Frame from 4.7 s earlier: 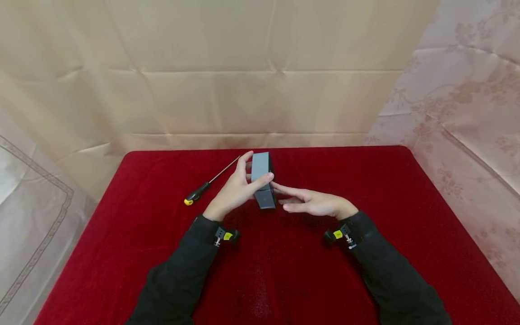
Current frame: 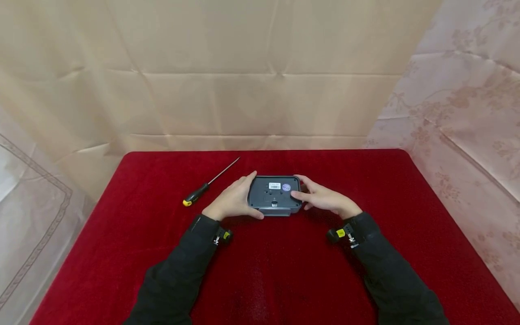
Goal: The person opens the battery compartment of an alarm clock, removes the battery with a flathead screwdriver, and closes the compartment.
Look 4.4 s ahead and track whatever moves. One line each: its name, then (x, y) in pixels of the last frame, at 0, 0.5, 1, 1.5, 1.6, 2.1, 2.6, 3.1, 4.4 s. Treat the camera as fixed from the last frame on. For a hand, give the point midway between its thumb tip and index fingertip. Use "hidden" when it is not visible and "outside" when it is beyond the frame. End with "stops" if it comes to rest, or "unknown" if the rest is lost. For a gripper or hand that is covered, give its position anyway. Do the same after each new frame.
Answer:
right hand: (293, 186) (294, 186) (294, 185) (285, 187) (281, 190) (276, 200) (274, 200) stops

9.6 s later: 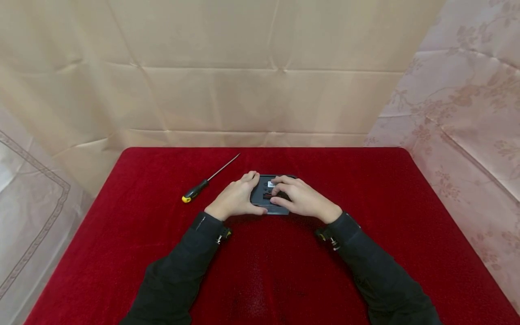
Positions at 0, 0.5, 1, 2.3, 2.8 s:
small black battery cover: (271, 193) (271, 192) (272, 191) (312, 166) (331, 163)
right hand: (273, 200) (273, 200) (273, 199) (315, 169) (335, 166)

